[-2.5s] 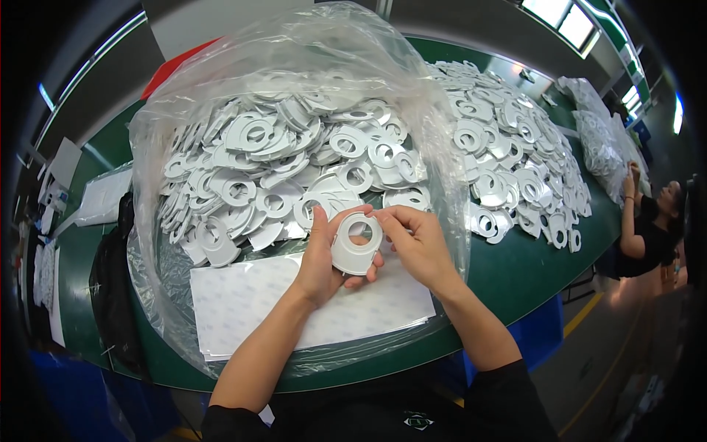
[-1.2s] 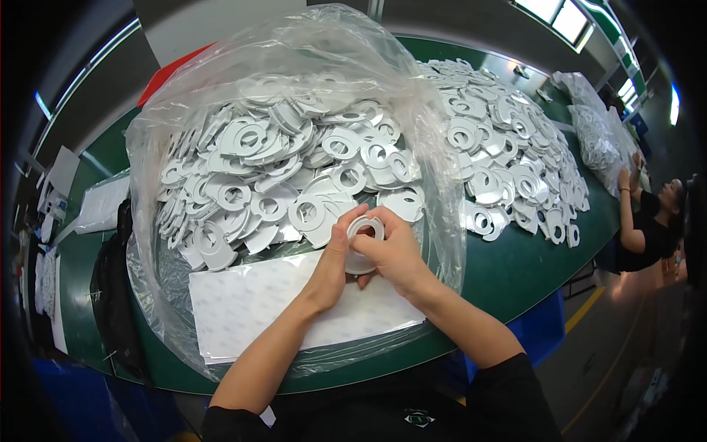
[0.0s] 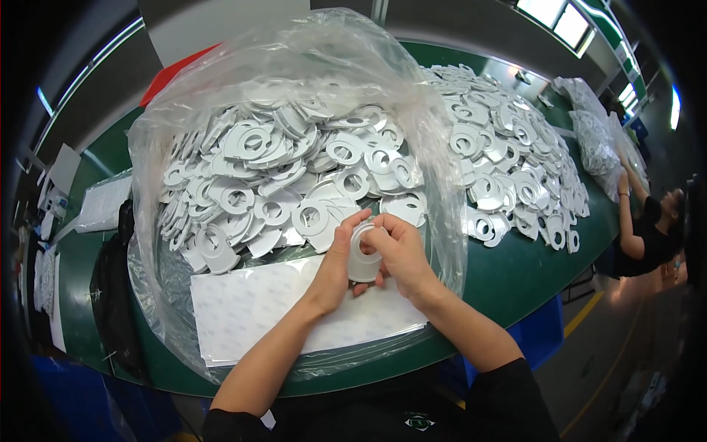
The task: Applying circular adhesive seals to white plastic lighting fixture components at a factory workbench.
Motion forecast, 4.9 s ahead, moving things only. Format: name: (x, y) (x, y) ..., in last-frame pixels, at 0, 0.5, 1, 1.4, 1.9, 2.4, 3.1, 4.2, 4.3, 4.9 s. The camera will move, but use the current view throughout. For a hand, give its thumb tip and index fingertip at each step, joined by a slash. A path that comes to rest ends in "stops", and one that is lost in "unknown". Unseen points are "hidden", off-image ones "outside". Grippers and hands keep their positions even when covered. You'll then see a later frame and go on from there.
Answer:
white plastic plate with round hole: (365, 251) (365, 250) (354, 248) (477, 134) hidden hidden hidden hidden hidden hidden
left hand: (335, 223)/(371, 217) (330, 221)/(370, 215) (312, 211)/(366, 214) (328, 222)/(357, 210) outside unknown
right hand: (367, 233)/(365, 238) (360, 246)/(364, 238) (372, 233)/(365, 224) (474, 162)/(466, 158) (336, 266)/(340, 259) (342, 268)/(345, 253) (360, 267)/(357, 252) (366, 266)/(365, 246) (364, 266)/(363, 246) (370, 268)/(370, 247)

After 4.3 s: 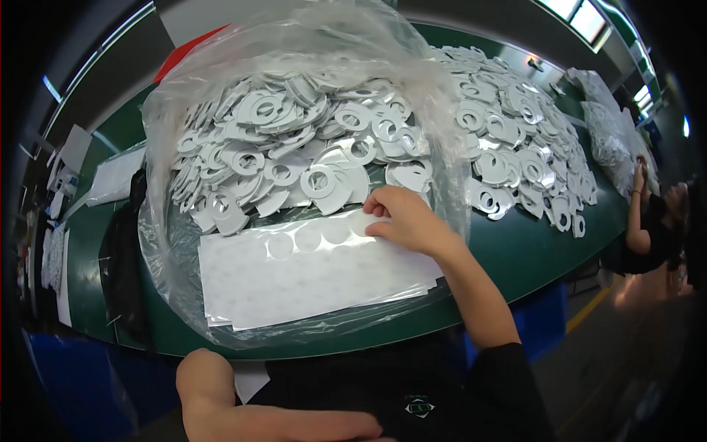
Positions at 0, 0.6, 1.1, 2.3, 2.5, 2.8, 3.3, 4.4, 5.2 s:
white plastic plate with round hole: (326, 188) (334, 183) (334, 196) (349, 208) (350, 207) (350, 207) (350, 208) (351, 210) (360, 217)
left hand: outside (303, 193)/(316, 181) (305, 169)/(326, 186) (319, 181)/(361, 196) (318, 180)/(360, 198) (319, 181)/(361, 198) (319, 182)/(361, 196) (315, 182)/(367, 197) (317, 181)/(371, 212)
right hand: (371, 232)/(371, 212) (377, 234)/(378, 213) (376, 234)/(377, 217) (366, 191)/(363, 194) (366, 193)/(364, 196) (366, 191)/(363, 195) (366, 191)/(362, 195) (371, 194)/(365, 186) (363, 211)/(387, 198)

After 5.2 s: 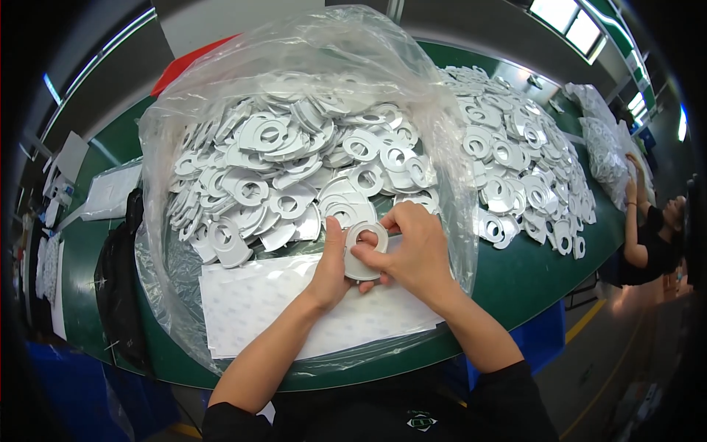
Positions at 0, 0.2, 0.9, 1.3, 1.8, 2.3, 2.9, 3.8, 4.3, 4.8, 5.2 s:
white plastic plate with round hole: (342, 214) (342, 214) (351, 220) (359, 220) (346, 230) (356, 238) (356, 240) (356, 240) (355, 241) (358, 243) (364, 247)
clear adhesive ring seal: hidden hidden hidden hidden hidden (373, 225) (356, 228) (354, 229) (353, 230) (357, 231) (365, 236)
left hand: (321, 214)/(375, 245) (319, 210)/(377, 243) (350, 234)/(335, 198) (355, 237)/(345, 217) (306, 207)/(342, 220) (321, 210)/(374, 223) (322, 211)/(373, 228) (324, 209)/(375, 234) (358, 234)/(370, 235) (363, 234)/(370, 222) (372, 245)/(377, 225)
right hand: (367, 244)/(392, 231) (374, 243)/(391, 233) (457, 178)/(452, 167) (364, 313)/(356, 286) (365, 317)/(363, 298) (395, 225)/(402, 219) (375, 227)/(381, 223) unknown

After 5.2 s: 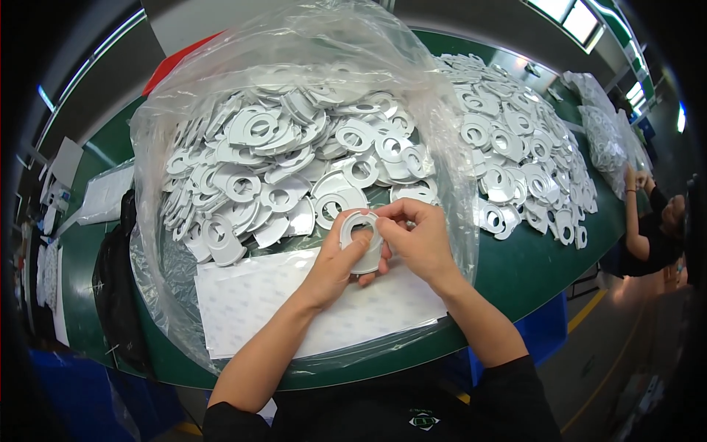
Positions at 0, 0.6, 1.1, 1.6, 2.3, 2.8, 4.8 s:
white plastic plate with round hole: (334, 209) (334, 209) (334, 209) (334, 209) (322, 219) (353, 228) (357, 234)
left hand: (369, 239)/(373, 217) (320, 207)/(370, 206) (319, 202)/(371, 207) (315, 210)/(309, 185) (315, 205)/(326, 212) (320, 205)/(368, 208) (324, 207)/(372, 223)
right hand: (378, 223)/(374, 220) (365, 245)/(389, 225) (382, 222)/(389, 227) (515, 161)/(507, 150) (372, 326)/(357, 304) (374, 331)/(365, 316) (373, 223)/(373, 222)

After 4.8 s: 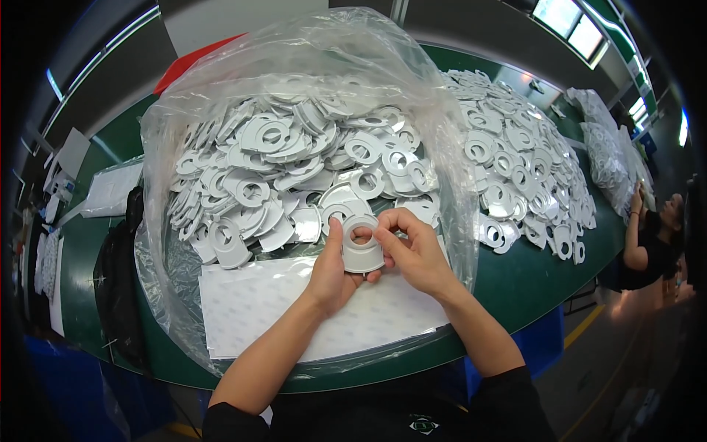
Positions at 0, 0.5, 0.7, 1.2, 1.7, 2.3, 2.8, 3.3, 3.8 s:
white plastic plate with round hole: (361, 243) (360, 243) (360, 243) (360, 244) (366, 250) (372, 258) (369, 256) (502, 114) hidden
left hand: (330, 216)/(375, 233) (326, 216)/(374, 233) (323, 215)/(376, 232) (362, 231)/(374, 233) (375, 243)/(381, 247) (328, 222)/(391, 250) (326, 214)/(383, 252) (362, 238)/(348, 202) (338, 229)/(328, 224)
right hand: (377, 233)/(377, 232) (376, 234)/(377, 232) (375, 234)/(376, 232) (375, 233)/(377, 231) (382, 232)/(381, 230) (371, 241)/(399, 243) (384, 240)/(393, 237) (504, 168)/(490, 161) (356, 280)/(361, 262)

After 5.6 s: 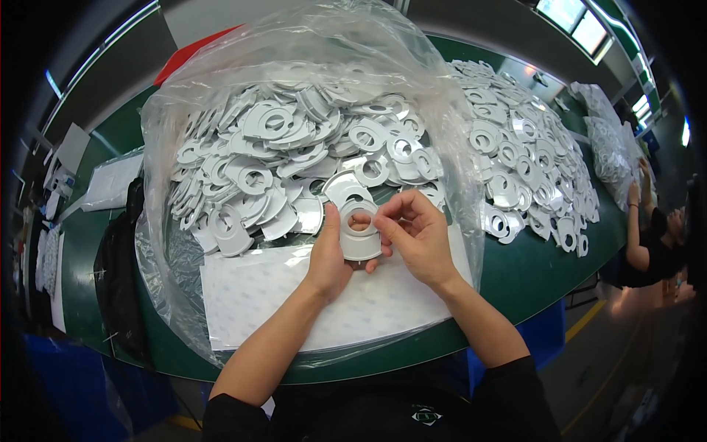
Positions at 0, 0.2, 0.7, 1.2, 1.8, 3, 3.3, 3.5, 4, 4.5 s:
white plastic plate with round hole: (360, 231) (360, 230) (360, 231) (360, 230) (363, 233) (373, 239) (373, 238) (374, 237) (375, 235) hidden
left hand: (323, 201)/(374, 222) (326, 201)/(373, 221) (339, 203)/(371, 222) (358, 223)/(370, 224) (365, 227)/(372, 213) (327, 198)/(376, 206) (326, 199)/(376, 204) (326, 204)/(378, 206) (330, 209)/(373, 200) (353, 212)/(382, 211)
right hand: (377, 221)/(384, 214) (378, 221)/(383, 216) (375, 224)/(381, 219) (381, 226)/(384, 218) (385, 216)/(378, 211) (387, 231)/(398, 230) (391, 222)/(400, 224) (392, 224)/(397, 225) (369, 245)/(389, 221) (452, 174)/(470, 148)

